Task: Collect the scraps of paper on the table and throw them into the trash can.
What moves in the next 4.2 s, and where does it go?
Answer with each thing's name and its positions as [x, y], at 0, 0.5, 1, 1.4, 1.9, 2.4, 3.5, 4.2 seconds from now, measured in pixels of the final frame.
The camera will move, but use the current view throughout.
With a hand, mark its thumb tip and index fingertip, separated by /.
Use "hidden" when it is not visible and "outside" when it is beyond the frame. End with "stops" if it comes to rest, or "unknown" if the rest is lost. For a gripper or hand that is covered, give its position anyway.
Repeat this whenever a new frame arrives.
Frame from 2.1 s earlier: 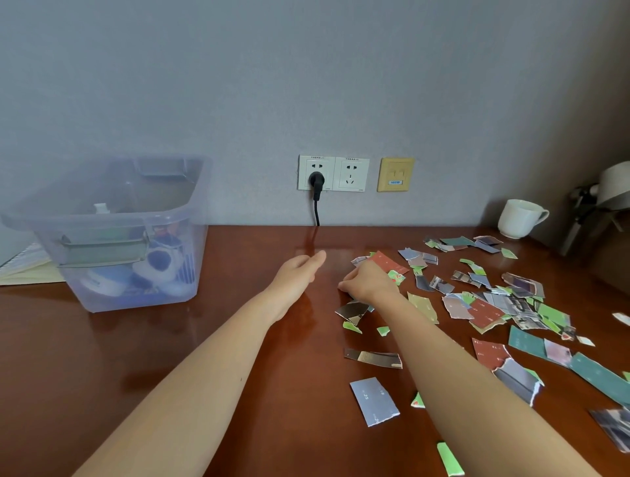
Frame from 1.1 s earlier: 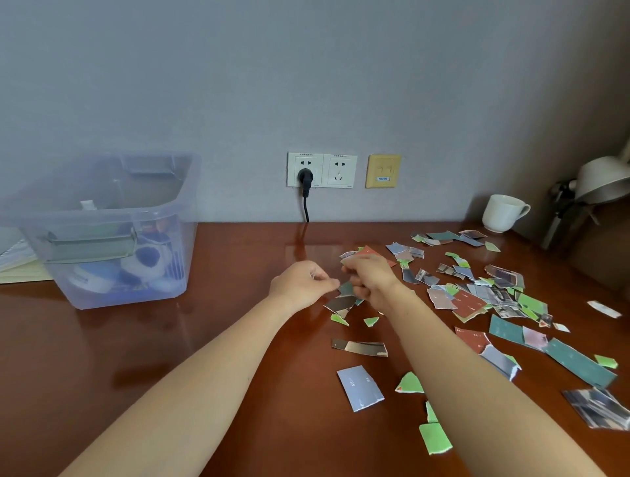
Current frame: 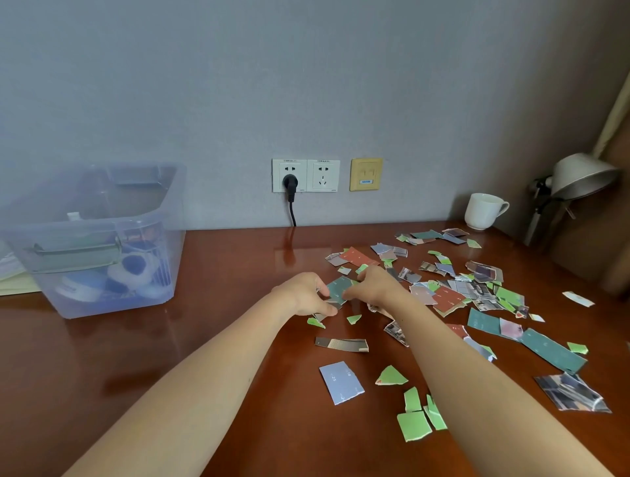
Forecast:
teal paper scrap: [340, 289] [339, 289] [336, 291] [334, 292] [342, 289] [302, 251] [286, 280] [331, 291]
bunch of purple and green paper scraps: hidden hidden hidden hidden hidden [287, 302] [273, 321] [289, 342]
left hand: [337, 311]/[328, 296] [335, 310]/[330, 296] [334, 309]/[330, 300] [335, 313]/[324, 289] [340, 297]/[324, 304] [291, 272]/[301, 274] [279, 285]/[269, 297] [317, 291]/[319, 296]
right hand: [341, 295]/[354, 289] [343, 297]/[352, 283] [340, 300]/[348, 289] [341, 295]/[344, 290] [360, 261]/[358, 268] [331, 281]/[340, 291] [308, 324]/[308, 327] [328, 267]/[332, 290]

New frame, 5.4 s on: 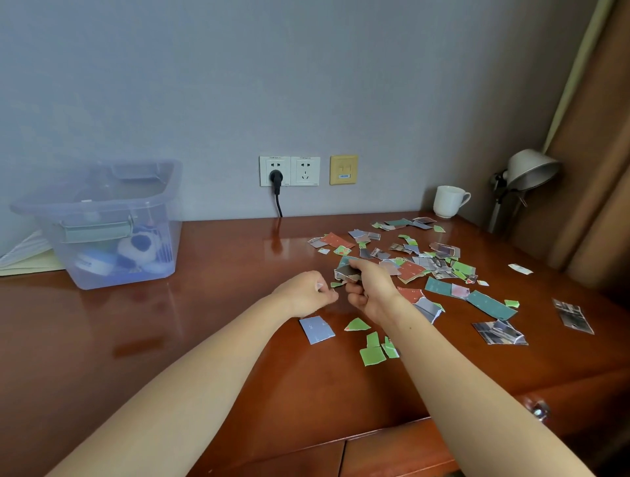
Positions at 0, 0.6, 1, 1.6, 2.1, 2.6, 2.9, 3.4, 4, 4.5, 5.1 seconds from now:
teal paper scrap: [348, 268] [337, 274] [334, 279] [245, 280] outside outside outside outside hidden hidden hidden
light blue rectangular paper scrap: [317, 329] [319, 332] [320, 328] [222, 296] outside outside outside hidden hidden hidden hidden
bunch of purple and green paper scraps: hidden hidden hidden [202, 330] outside outside outside outside hidden hidden hidden
left hand: [336, 291]/[320, 304] [328, 320]/[300, 316] [327, 332]/[308, 324] [220, 290]/[217, 290] outside outside outside outside outside outside outside
right hand: [349, 265]/[346, 269] [341, 275]/[335, 279] [339, 280]/[331, 285] [251, 283]/[255, 283] outside outside outside outside outside outside outside

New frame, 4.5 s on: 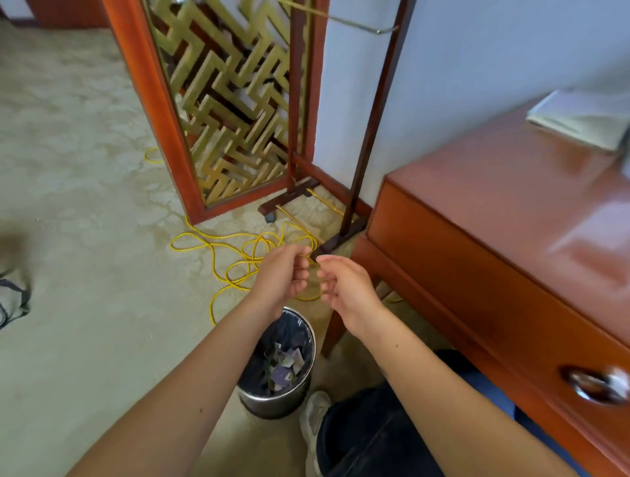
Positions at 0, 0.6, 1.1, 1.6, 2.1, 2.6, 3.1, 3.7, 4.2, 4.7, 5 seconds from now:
left hand: [305, 250]/[310, 253] [554, 169]/[569, 172] outside outside outside outside outside outside outside outside outside
right hand: [323, 268]/[316, 261] [610, 195]/[600, 175] outside outside outside outside outside outside outside outside outside

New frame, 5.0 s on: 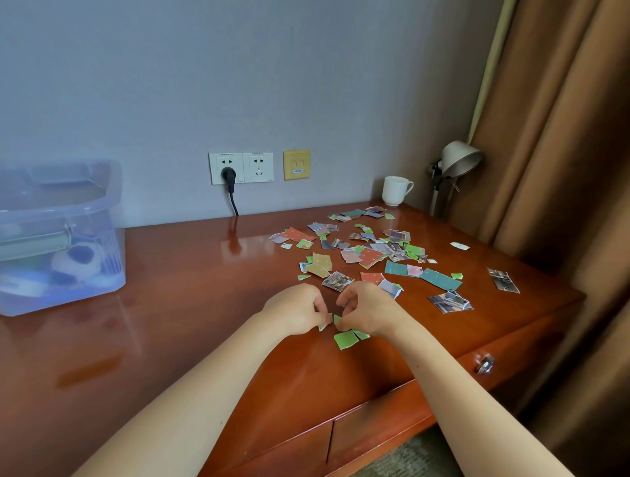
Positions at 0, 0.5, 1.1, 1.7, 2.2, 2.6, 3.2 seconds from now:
green triangular paper scrap: [325, 322] [323, 322] [334, 290] hidden hidden hidden hidden
small green paper scrap: [338, 321] [345, 290] hidden hidden hidden hidden hidden
bunch of dark purple and green paper scraps: [366, 310] [366, 310] [366, 310] [355, 310] [356, 310] [360, 305] [379, 276]
left hand: [331, 313]/[330, 318] [329, 313]/[328, 313] [340, 283]/[344, 283] [338, 286]/[341, 290] [344, 319]/[340, 316] [347, 305]/[342, 305] [338, 290]/[348, 280]
right hand: [337, 326]/[334, 304] [345, 299]/[335, 286] [354, 310]/[366, 316] [357, 321]/[358, 305] [356, 322]/[362, 301] [358, 320]/[360, 297] [371, 279]/[365, 278]

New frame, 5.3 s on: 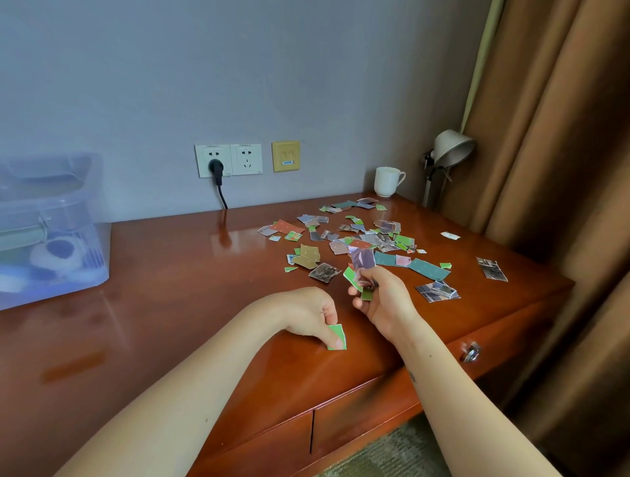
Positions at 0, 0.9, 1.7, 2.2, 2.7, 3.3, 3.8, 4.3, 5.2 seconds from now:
green square paper scrap: [337, 336] [282, 264] hidden hidden hidden hidden hidden hidden hidden
bunch of dark purple and green paper scraps: [360, 268] [345, 249] [340, 237] [343, 238] [324, 256] [317, 255] [319, 257] [323, 243] [327, 242]
tan paper scrap: [305, 263] [305, 263] [305, 263] [305, 263] [289, 248] [279, 244] [264, 244] [280, 255] [263, 250]
dark photo-print paper scrap: [324, 272] [324, 272] [324, 272] [324, 272] [320, 273] [319, 275] [318, 281] [308, 274] [297, 259]
left hand: [335, 338]/[327, 327] [284, 246]/[287, 258] [314, 259]/[288, 266] [311, 266]/[294, 271] [297, 251]/[293, 259] [282, 245]/[295, 252] [278, 252]/[281, 252] [282, 257]/[286, 263] [276, 250]/[270, 264]
right hand: [359, 272]/[354, 269] [340, 238]/[336, 242] [333, 243]/[329, 243] [329, 241]/[331, 241] [314, 270]/[324, 259] [316, 274]/[323, 260] [318, 275]/[326, 258] [319, 259]/[318, 257] [304, 253]/[311, 246]

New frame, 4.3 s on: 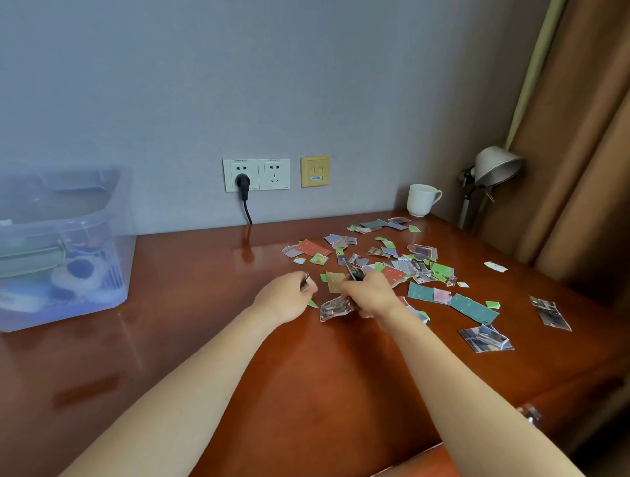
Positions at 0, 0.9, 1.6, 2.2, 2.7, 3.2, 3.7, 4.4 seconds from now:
bunch of dark purple and green paper scraps: [352, 272] [357, 273] [57, 345] hidden outside outside hidden hidden
tan paper scrap: [304, 282] [287, 278] outside hidden hidden hidden hidden hidden
dark photo-print paper scrap: [336, 309] [324, 292] outside hidden outside hidden hidden hidden
left hand: [307, 286]/[310, 292] [301, 279]/[294, 294] outside unknown
right hand: [347, 292]/[346, 289] [332, 284]/[340, 277] [16, 401]/[14, 373] unknown

